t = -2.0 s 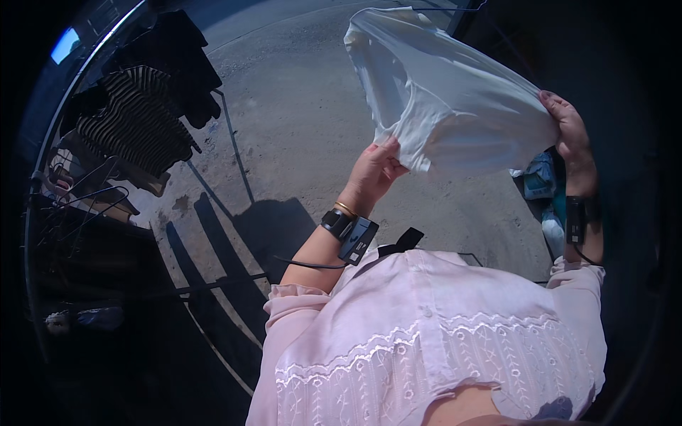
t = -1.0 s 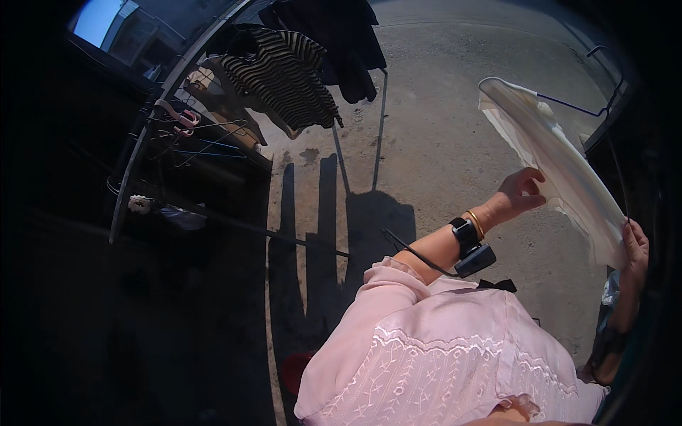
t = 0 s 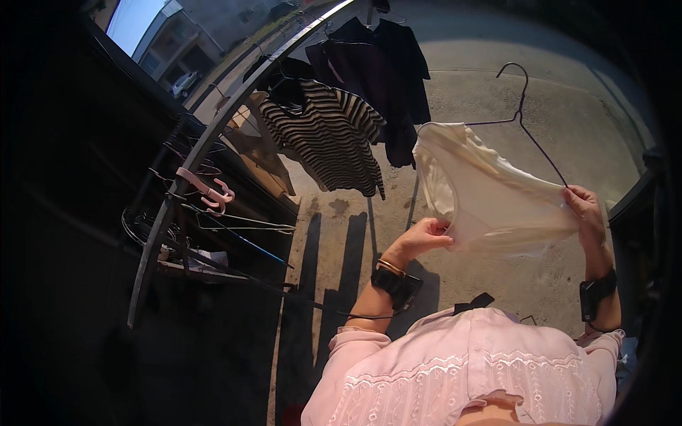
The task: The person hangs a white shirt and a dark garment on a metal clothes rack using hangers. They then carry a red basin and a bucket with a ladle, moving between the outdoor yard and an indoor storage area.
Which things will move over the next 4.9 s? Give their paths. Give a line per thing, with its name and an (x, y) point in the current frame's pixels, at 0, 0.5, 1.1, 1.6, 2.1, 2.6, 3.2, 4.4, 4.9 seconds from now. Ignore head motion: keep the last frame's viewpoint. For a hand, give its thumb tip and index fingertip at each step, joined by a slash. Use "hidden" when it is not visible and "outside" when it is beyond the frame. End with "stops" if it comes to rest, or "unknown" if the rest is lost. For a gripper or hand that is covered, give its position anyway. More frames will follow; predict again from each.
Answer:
white underwear: (492, 197) (491, 160) (472, 77) (389, 61) (315, 36) (295, 48) stops
purple wire hanger: (519, 121) (503, 94) (453, 49) (367, 40) (299, 30) (280, 36) (288, 37) stops
left hand: (456, 241)/(461, 231) (452, 197)/(455, 195) (430, 185)/(431, 186) (374, 196)/(374, 197) (389, 228)/(392, 228) (417, 180)/(422, 180) (416, 177)/(421, 177) (412, 161)/(419, 162) (416, 174)/(421, 177)
right hand: (566, 189)/(560, 192) (553, 147)/(547, 151) (492, 74)/(491, 78) (396, 51)/(397, 53) (320, 34)/(321, 36) (297, 40)/(298, 42) (303, 39)/(305, 39) (306, 43)/(310, 48) (312, 47)/(314, 48)

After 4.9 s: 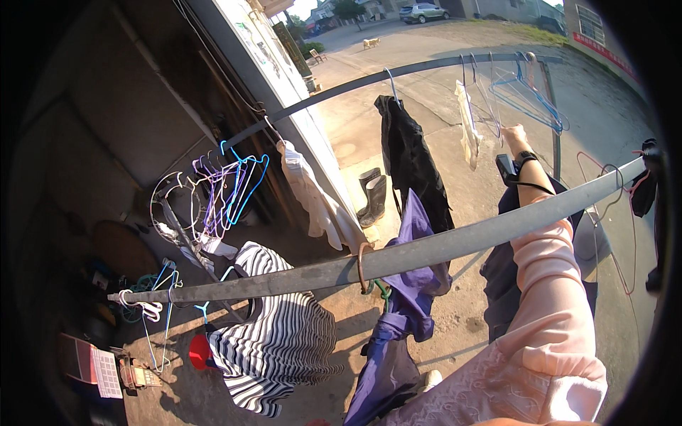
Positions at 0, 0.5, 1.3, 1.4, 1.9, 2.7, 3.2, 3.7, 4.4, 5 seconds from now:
white wire hanger: (494, 98) (498, 91) (524, 111) (535, 122) (463, 327) outside outside (200, 382) (207, 369) (206, 371)
left hand: (320, 421)/(327, 423) (322, 422)/(330, 423) (309, 406)/(312, 405) (302, 402)/(305, 402) (270, 394)/(273, 395) outside outside (183, 406)/(186, 407) (217, 360)/(221, 369) (209, 359)/(214, 358)
right hand: (508, 128)/(512, 131) (506, 115)/(511, 123) (515, 147)/(522, 149) (531, 152)/(534, 153) (472, 365)/(469, 359) outside outside/(234, 423) (201, 385)/(202, 383) (204, 373)/(206, 373) (204, 373)/(206, 374)

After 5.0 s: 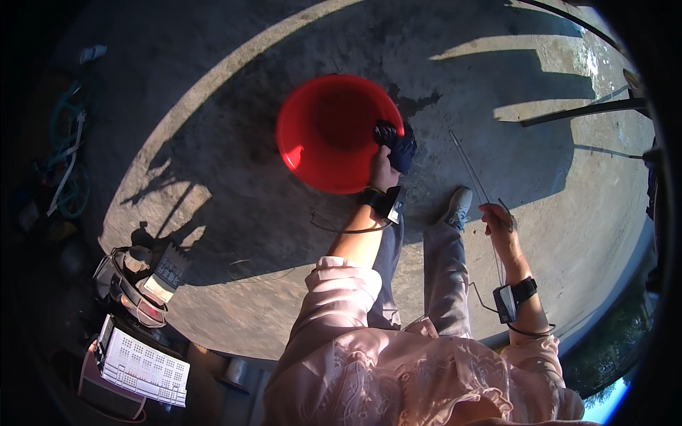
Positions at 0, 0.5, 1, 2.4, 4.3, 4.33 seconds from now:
white wire hanger: (485, 202) (472, 180) (338, 31) hidden hidden hidden
navy underwear: (396, 145) (396, 234) (334, 258) outside hidden outside
left hand: (388, 144)/(399, 138) (325, 233)/(398, 218) (385, 295)/(379, 242) outside/(314, 394) unknown
right hand: (488, 213)/(481, 210) (485, 200)/(408, 167) (278, 178)/(301, 125) (127, 420)/(77, 384) unknown

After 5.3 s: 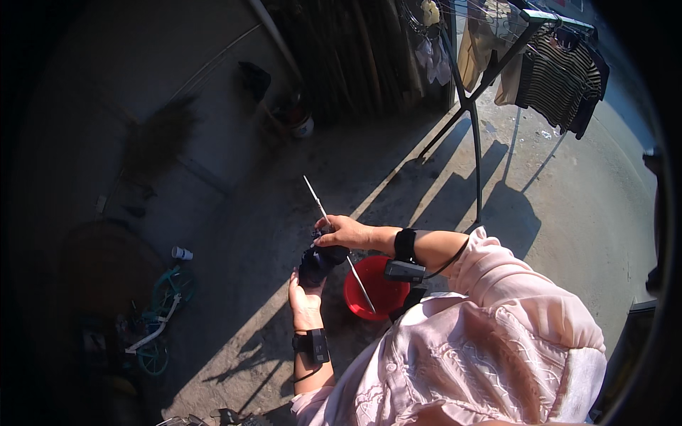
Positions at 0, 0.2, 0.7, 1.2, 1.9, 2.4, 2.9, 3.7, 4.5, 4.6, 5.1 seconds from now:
white wire hanger: (330, 229) (334, 216) (373, 219) (489, 225) (559, 255) (561, 261) (566, 249) (592, 230) (567, 271) (567, 273) (573, 246)
navy underwear: (322, 259) (336, 244) (372, 246) (470, 270) (539, 277) (537, 267) (553, 267) (545, 241) (529, 266) (534, 264) (523, 262)
left hand: (295, 268)/(304, 260) (309, 261)/(306, 253) (358, 243)/(348, 230) (462, 259)/(453, 238) (531, 266)/(526, 262) (545, 222)/(550, 219) (563, 247)/(566, 233) (508, 211)/(504, 197) (483, 222)/(493, 230) (494, 222)/(501, 223) (489, 232)/(494, 212)
right hand: (315, 243)/(315, 233) (320, 221)/(323, 225) (373, 226)/(365, 218) (481, 258)/(473, 243) (553, 264)/(559, 255) (556, 271)/(558, 263) (571, 254)/(565, 244) (596, 221)/(594, 214) (575, 262)/(567, 251) (571, 263)/(564, 254) (577, 240)/(574, 246)

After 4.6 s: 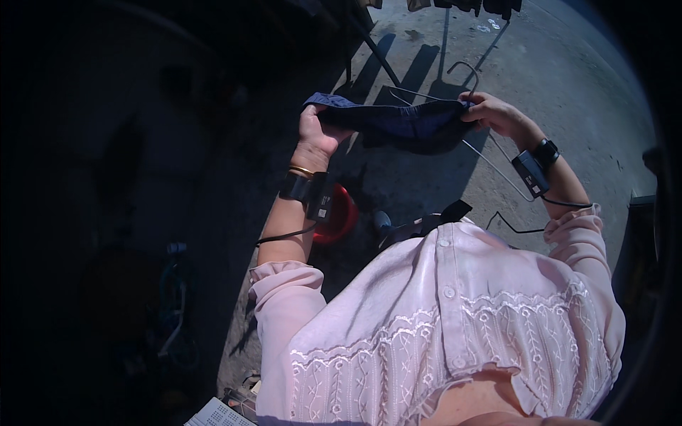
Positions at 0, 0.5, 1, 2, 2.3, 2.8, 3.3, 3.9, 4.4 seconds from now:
white wire hanger: (467, 126) (482, 102) (472, 117) (496, 130) (491, 75) (467, 85) (443, 122) (452, 117) (392, 68)
navy underwear: (403, 124) (402, 129) (412, 121) (436, 145) (414, 142) (408, 152) (402, 148) (431, 149) (414, 123)
left hand: (323, 100)/(340, 99) (327, 110)/(330, 93) (328, 89)/(345, 88) (353, 156)/(356, 151) (336, 108)/(336, 103) (340, 126)/(342, 123) (343, 104)/(342, 107) (399, 124)/(388, 121) (325, 104)/(320, 105)
right hand: (462, 112)/(457, 107) (483, 93)/(484, 102) (479, 113)/(477, 111) (505, 142)/(505, 141) (494, 105)/(493, 102) (488, 116)/(478, 105) (473, 129)/(449, 121) (474, 115)/(462, 103) (505, 96)/(499, 83)

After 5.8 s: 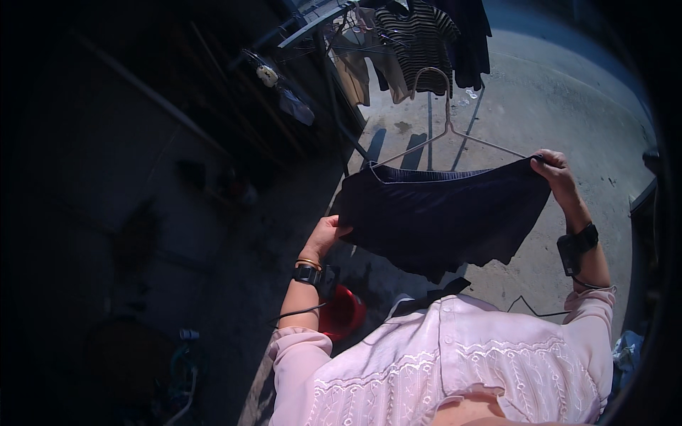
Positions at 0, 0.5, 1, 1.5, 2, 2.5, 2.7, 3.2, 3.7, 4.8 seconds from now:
white wire hanger: (449, 136) (470, 124) (429, 51) (393, 33) (351, 26) (329, 15) (322, 26) (289, 48) (295, 34) (310, 32)
navy underwear: (442, 215) (486, 173) (435, 75) (406, 63) (375, 44) (346, 34) (345, 44) (309, 67) (312, 57) (323, 49)
bunch of colored wire hangers: hidden hidden (312, 41) (312, 41) (312, 41) (312, 41) (312, 41) (287, 50) (301, 32) (301, 32)
left hand: (355, 229)/(358, 222) (370, 203)/(370, 202) (346, 158)/(347, 160) (330, 172)/(331, 173) (364, 187)/(364, 187) (388, 195)/(388, 196) (392, 196)/(392, 197) (398, 197)/(398, 198) (396, 203)/(397, 204) (387, 185)/(387, 185)
right hand: (531, 162)/(531, 170) (521, 142)/(526, 150) (468, 64)/(469, 69) (414, 38)/(417, 42) (371, 23)/(374, 26) (343, 18)/(347, 20) (333, 30)/(338, 31) (304, 50)/(307, 51) (316, 35)/(319, 37) (345, 55)/(342, 46)

